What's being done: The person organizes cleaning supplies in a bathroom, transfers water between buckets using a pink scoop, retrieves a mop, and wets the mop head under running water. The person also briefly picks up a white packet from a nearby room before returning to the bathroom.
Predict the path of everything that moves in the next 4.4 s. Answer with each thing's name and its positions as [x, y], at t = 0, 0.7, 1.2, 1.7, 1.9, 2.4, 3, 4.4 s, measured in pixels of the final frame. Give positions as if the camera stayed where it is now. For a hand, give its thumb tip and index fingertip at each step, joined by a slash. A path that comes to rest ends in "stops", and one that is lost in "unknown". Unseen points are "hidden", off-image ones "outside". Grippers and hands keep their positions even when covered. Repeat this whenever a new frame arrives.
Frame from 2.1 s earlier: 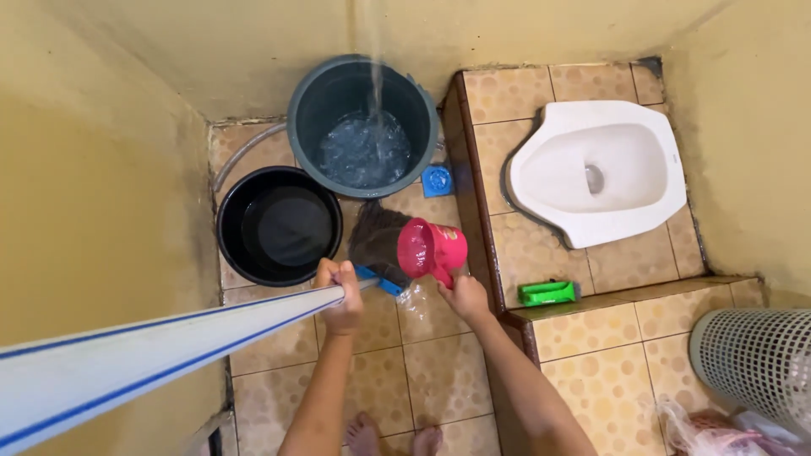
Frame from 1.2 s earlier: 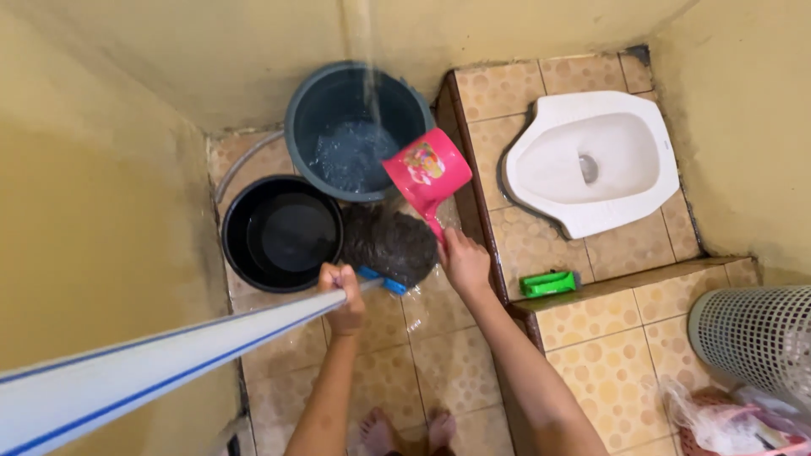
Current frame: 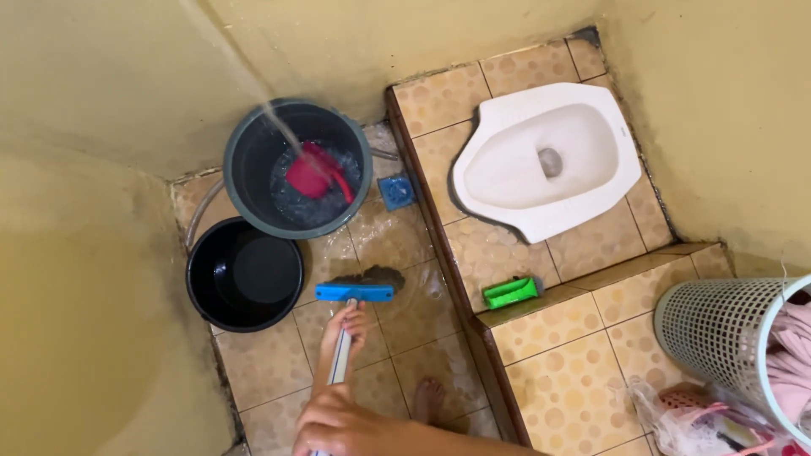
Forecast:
blue-handled string mop: [343, 342] [371, 350] [368, 378] [394, 416] [381, 403] [348, 403] [366, 376] [93, 149]
left hand: [352, 307]/[360, 307] [377, 371]/[385, 364] [311, 394]/[351, 377] [320, 283]/[331, 263] [364, 287]/[356, 280] [372, 313]/[374, 300] [366, 284]/[344, 266] [24, 203]/[39, 170]
right hand: [306, 443]/[313, 438] [412, 280]/[372, 267] [402, 300]/[357, 307] [401, 339]/[367, 369] [359, 351]/[337, 362] [338, 350]/[336, 362] [359, 335]/[352, 347] [156, 186]/[133, 147]

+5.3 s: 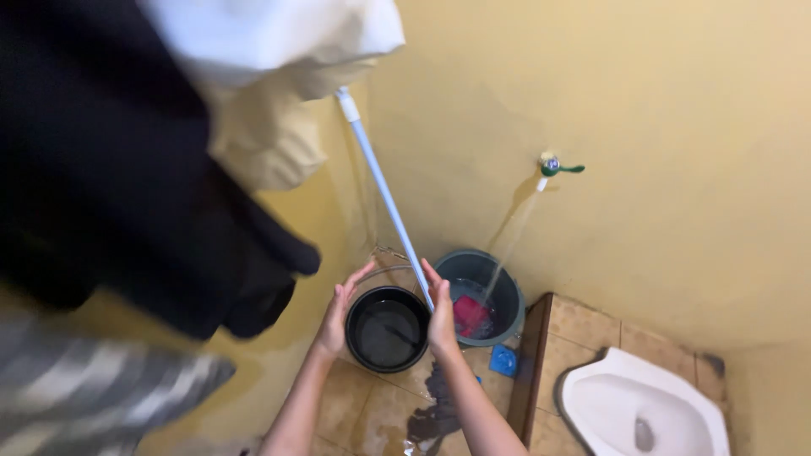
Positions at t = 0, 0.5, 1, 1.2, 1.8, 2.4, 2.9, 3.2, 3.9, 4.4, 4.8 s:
left hand: [334, 283]/[370, 262] outside outside unknown
right hand: [445, 279]/[422, 259] [339, 399]/[286, 400] outside outside outside outside outside outside unknown

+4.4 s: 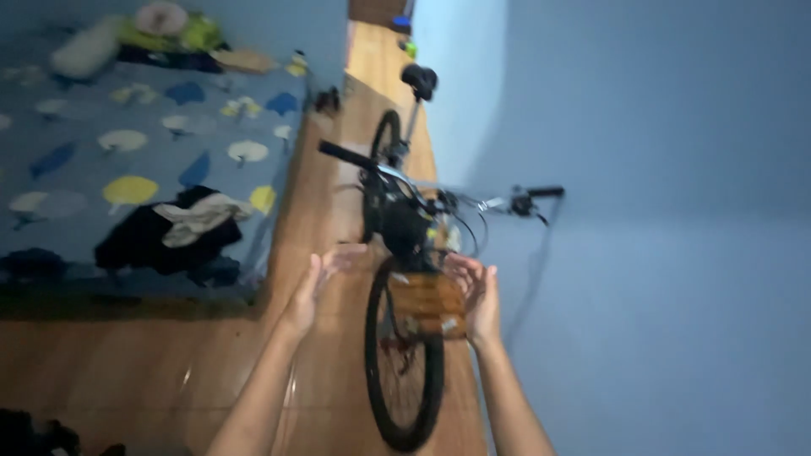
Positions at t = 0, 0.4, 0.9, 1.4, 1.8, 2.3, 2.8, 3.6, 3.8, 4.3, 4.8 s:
left hand: [321, 246]/[352, 238] [262, 136]/[310, 140] [251, 79]/[291, 96] [325, 54]/[358, 73] [377, 51]/[398, 79] [413, 69]/[426, 93] [445, 118]/[450, 135] [428, 137]/[437, 151] [415, 131]/[425, 142] [423, 128]/[434, 135] [422, 117]/[439, 123]
right hand: [493, 265]/[455, 256] [423, 146]/[390, 148] [364, 90]/[340, 96] [391, 84]/[376, 89] [416, 87]/[405, 94] [453, 93]/[446, 102] [485, 156]/[483, 163] [454, 192]/[455, 193] [444, 193]/[448, 187] [454, 168]/[460, 163] [463, 149]/[473, 135]

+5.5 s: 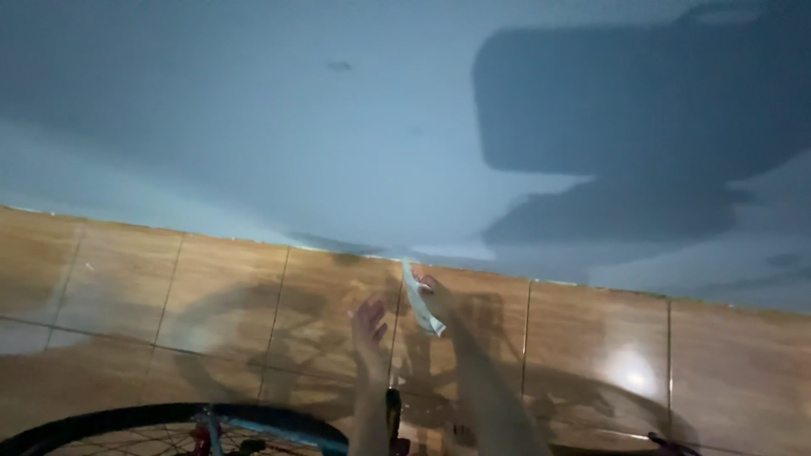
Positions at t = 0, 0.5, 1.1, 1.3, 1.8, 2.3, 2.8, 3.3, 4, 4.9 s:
white and green plastic pouch: [421, 301] [419, 294] outside outside outside hidden hidden hidden hidden hidden
left hand: [354, 317]/[376, 298] [389, 330]/[372, 318] [476, 325]/[474, 318] [467, 346]/[485, 344] [377, 336]/[416, 343] unknown
right hand: [419, 287]/[417, 281] [429, 261]/[429, 265] [501, 242]/[505, 254] [477, 264]/[487, 281] [254, 223]/[285, 250] unknown

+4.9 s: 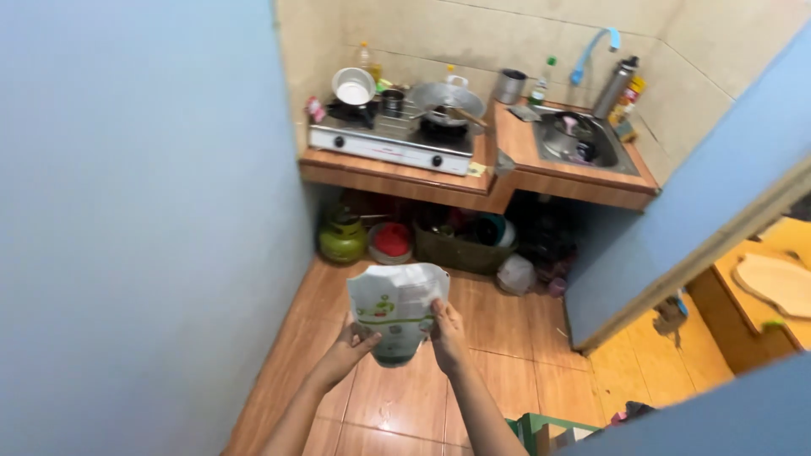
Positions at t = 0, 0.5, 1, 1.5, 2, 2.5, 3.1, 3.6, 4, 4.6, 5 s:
white and green plastic pouch: [397, 310] [482, 231] [652, 249] [778, 283] outside outside outside [782, 235] [766, 233] [763, 234] [758, 235]
left hand: [378, 334]/[372, 312] [463, 239]/[467, 225] [626, 246]/[639, 240] [761, 276]/[770, 279] outside outside outside/[800, 246] [776, 235]/[757, 238] [761, 233]/[749, 234] [755, 233]/[744, 236] [753, 235]/[746, 239]
right hand: [437, 302]/[427, 313] [515, 240]/[507, 239] [686, 264]/[680, 258] outside/[806, 301] outside outside outside [787, 225]/[779, 228] [769, 222]/[762, 226] [758, 222]/[753, 225] [755, 223]/[752, 226]

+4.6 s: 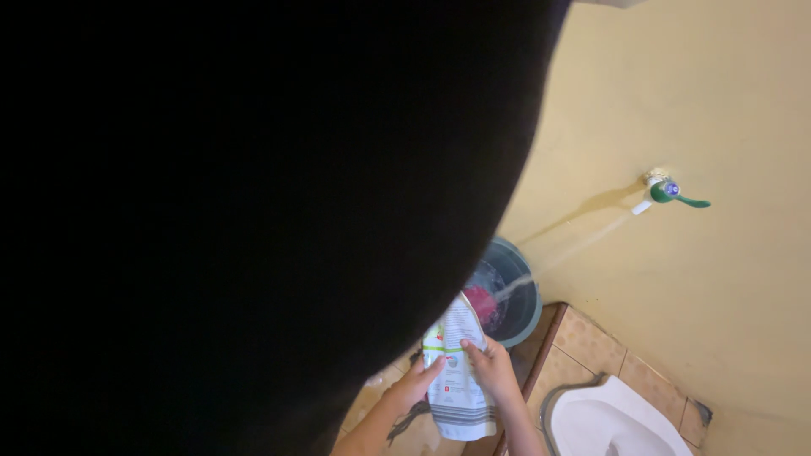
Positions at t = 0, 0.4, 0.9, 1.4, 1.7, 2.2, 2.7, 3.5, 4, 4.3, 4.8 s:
white and green plastic pouch: [457, 367] [455, 362] [451, 351] [448, 348] [451, 345] [445, 338] [440, 347] [477, 380] outside outside outside
left hand: [444, 358]/[449, 347] [444, 358]/[451, 353] [440, 350]/[444, 350] [437, 344]/[443, 342] [440, 342]/[448, 342] [437, 335]/[442, 334] [428, 345]/[428, 334] [453, 369]/[457, 352] outside outside outside
right hand: [463, 341]/[456, 339] [463, 338]/[457, 341] [460, 328]/[453, 332] [458, 326]/[452, 331] [462, 324]/[456, 328] [458, 316]/[452, 320] [457, 334]/[453, 336] [520, 413]/[508, 409] outside outside outside

